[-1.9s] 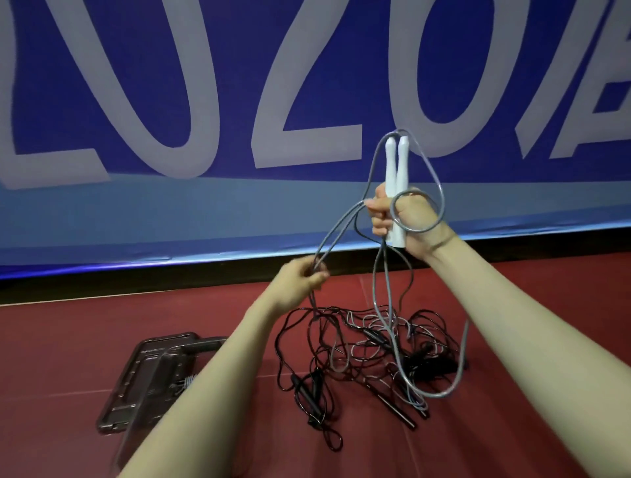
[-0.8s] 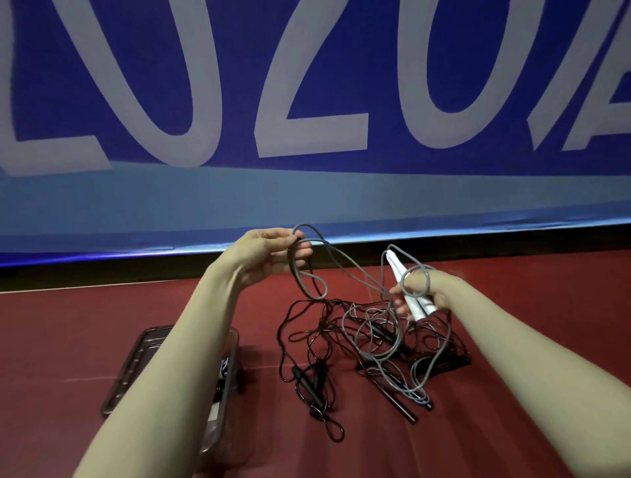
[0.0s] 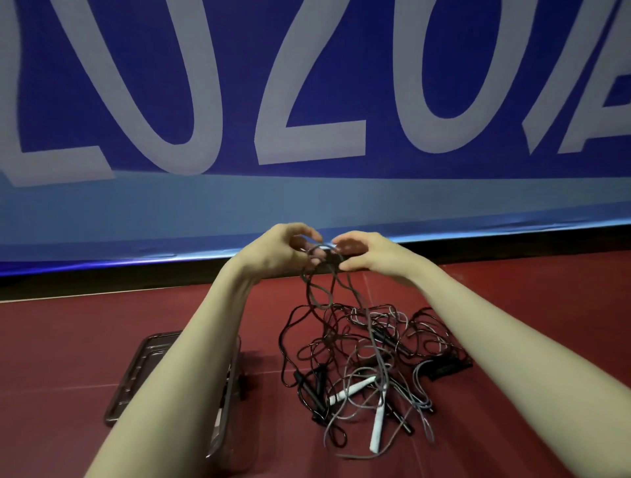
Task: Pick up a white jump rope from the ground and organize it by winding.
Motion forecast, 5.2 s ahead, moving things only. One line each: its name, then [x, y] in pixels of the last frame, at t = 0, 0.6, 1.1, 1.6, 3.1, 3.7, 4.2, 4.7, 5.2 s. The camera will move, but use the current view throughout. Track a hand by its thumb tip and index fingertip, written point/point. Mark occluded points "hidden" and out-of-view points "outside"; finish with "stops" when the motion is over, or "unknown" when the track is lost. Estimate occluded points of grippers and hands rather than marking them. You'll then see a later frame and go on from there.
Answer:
white-handled jump rope with gray cord: [369, 392] [370, 393] [370, 392] [371, 393] [370, 393] [369, 398] [380, 417] [374, 404] [397, 334]
left hand: [313, 260]/[320, 244] [258, 195]/[268, 199] [290, 249]/[289, 221] [254, 165]/[263, 179] [322, 187]/[328, 202] [260, 223]/[266, 227] [313, 193]/[322, 207] [272, 166]/[288, 171] [221, 201]/[236, 208]
right hand: [341, 269]/[332, 250] [349, 272]/[356, 275] [346, 207]/[355, 226] [369, 275]/[376, 281] [349, 226]/[352, 234] [378, 232]/[374, 242] [345, 184]/[339, 197] [365, 280]/[367, 288] [387, 190]/[385, 202]

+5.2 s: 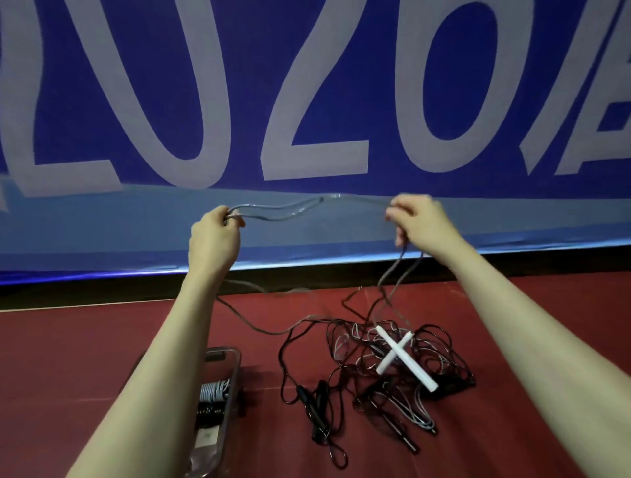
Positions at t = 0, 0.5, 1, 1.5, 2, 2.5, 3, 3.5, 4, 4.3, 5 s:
white-handled jump rope with gray cord: [399, 351] [395, 381] [372, 360] [389, 282] [386, 276] [383, 301] [395, 283] [423, 232] [427, 229] [396, 238] [345, 246]
left hand: [229, 216]/[243, 223] [316, 265]/[312, 220] [320, 188]/[327, 201] [280, 208]/[280, 215] [292, 251]/[296, 250] [300, 177]/[308, 200] [269, 194]/[284, 209] [337, 279]/[337, 303] [370, 288]/[362, 318] [322, 240]/[312, 242] [324, 211]/[321, 234]
right hand: [390, 208]/[388, 220] [364, 202]/[360, 215] [361, 259]/[364, 269] [395, 220]/[392, 226] [385, 197]/[378, 210] [377, 257]/[379, 264] [382, 304]/[398, 308] [408, 216]/[409, 237] [400, 220]/[413, 229] [369, 248]/[377, 252] [350, 268]/[355, 267]

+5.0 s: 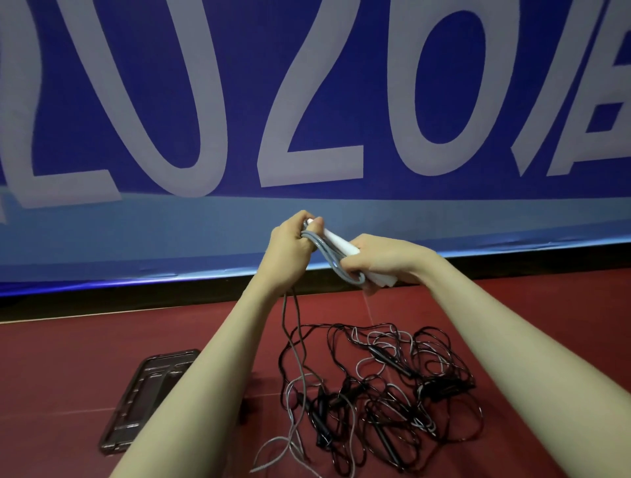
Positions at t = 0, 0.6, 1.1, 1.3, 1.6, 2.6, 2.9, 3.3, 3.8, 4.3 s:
white-handled jump rope with gray cord: [341, 250] [309, 232] [311, 231] [312, 227] [312, 226] [332, 208] [325, 211] [323, 204] [311, 203] [311, 208]
left hand: [320, 216]/[317, 239] [273, 212]/[277, 231] [273, 234]/[272, 238] [276, 232]/[292, 233] [274, 229]/[282, 233] [290, 201]/[301, 210] [290, 189]/[287, 216] [276, 188]/[279, 211] [260, 183]/[268, 209] [258, 188]/[266, 213]
right hand: [346, 272]/[351, 271] [321, 265]/[316, 218] [307, 266]/[317, 203] [318, 229]/[324, 210] [318, 239]/[310, 221] [365, 199]/[362, 210] [351, 188]/[342, 204] [355, 191]/[348, 204] [335, 175]/[333, 201] [342, 181]/[334, 197]

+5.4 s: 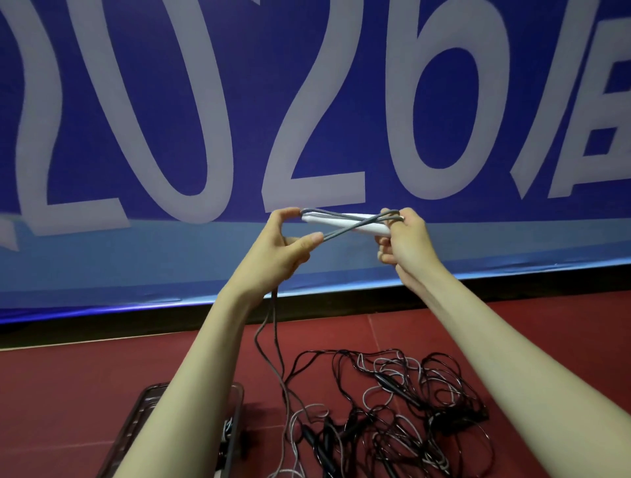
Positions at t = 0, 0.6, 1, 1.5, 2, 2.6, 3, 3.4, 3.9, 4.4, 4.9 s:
white-handled jump rope with gray cord: [349, 222] [335, 255] [333, 236] [343, 242] [330, 252] [317, 282] [305, 278] [335, 215] [359, 235] [327, 281] [309, 284]
left hand: [320, 232]/[306, 212] [284, 228]/[289, 243] [325, 271]/[323, 287] [366, 275]/[354, 285] [315, 235]/[310, 245] [316, 242]/[313, 259] [315, 243]/[310, 261] [348, 245]/[366, 264] [373, 255]/[370, 259] [345, 250]/[321, 252] [310, 246]/[309, 266]
right hand: [388, 220]/[381, 219] [354, 226]/[371, 235] [357, 221]/[360, 225] [360, 224]/[371, 224] [333, 238]/[347, 242] [336, 238]/[351, 252] [325, 231]/[346, 244] [373, 194]/[380, 209] [374, 214]/[385, 232] [344, 232]/[358, 258] [329, 225]/[341, 252]

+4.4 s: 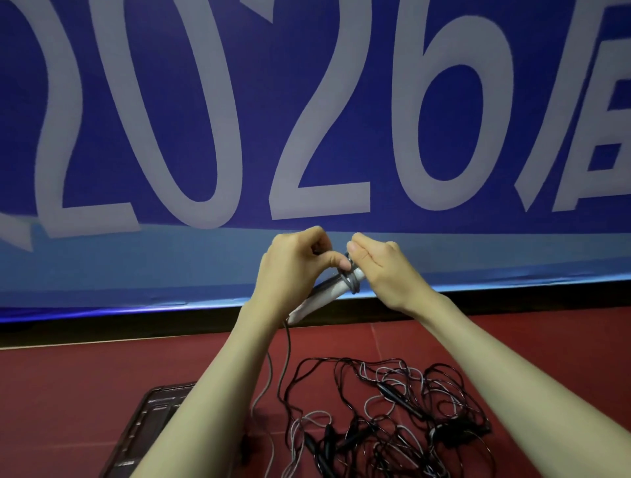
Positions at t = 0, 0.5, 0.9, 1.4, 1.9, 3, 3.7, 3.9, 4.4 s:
white-handled jump rope with gray cord: [331, 289] [314, 291] [342, 239] [378, 240] [343, 272] [354, 242] [368, 235] [375, 234] [375, 251]
left hand: [349, 259]/[327, 261] [316, 254]/[315, 273] [352, 245]/[368, 266] [385, 248]/[373, 252] [345, 257]/[334, 262] [354, 260]/[359, 281] [373, 242]/[363, 253] [380, 237]/[363, 238] [381, 254]/[362, 247]
right hand: [349, 242]/[362, 267] [335, 235]/[345, 261] [384, 205]/[369, 231] [409, 205]/[413, 228] [348, 219]/[373, 240] [387, 222]/[386, 245] [404, 216]/[403, 235] [403, 211]/[407, 230] [386, 214]/[403, 231]

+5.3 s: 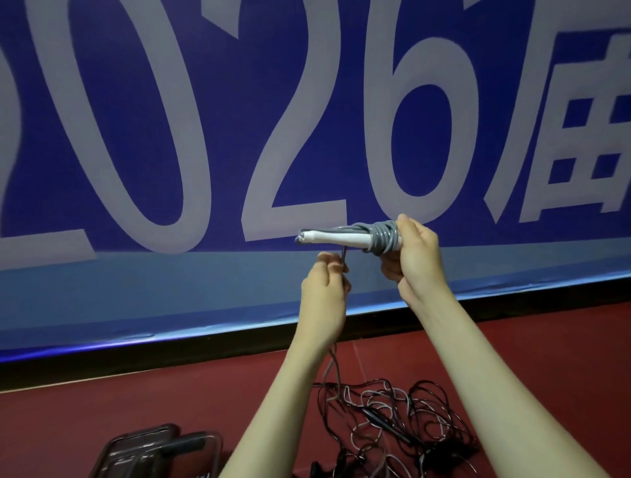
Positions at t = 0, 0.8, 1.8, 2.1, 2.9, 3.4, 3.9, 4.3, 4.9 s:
white-handled jump rope with gray cord: [357, 238] [358, 261] [343, 246] [330, 239] [321, 254] [340, 247] [364, 272] [353, 283] [364, 231]
left hand: [333, 256]/[348, 273] [360, 274]/[342, 273] [323, 241]/[340, 229] [318, 238]/[329, 206] [317, 230]/[323, 280] [338, 231]/[348, 283] [366, 279]/[339, 281] [341, 280]/[325, 300] [339, 244]/[356, 267]
right hand: [399, 219]/[387, 233] [384, 223]/[392, 247] [375, 219]/[366, 241] [386, 208]/[366, 234] [358, 226]/[357, 245] [383, 217]/[377, 238] [379, 232]/[400, 254] [369, 228]/[381, 256] [407, 220]/[400, 235]

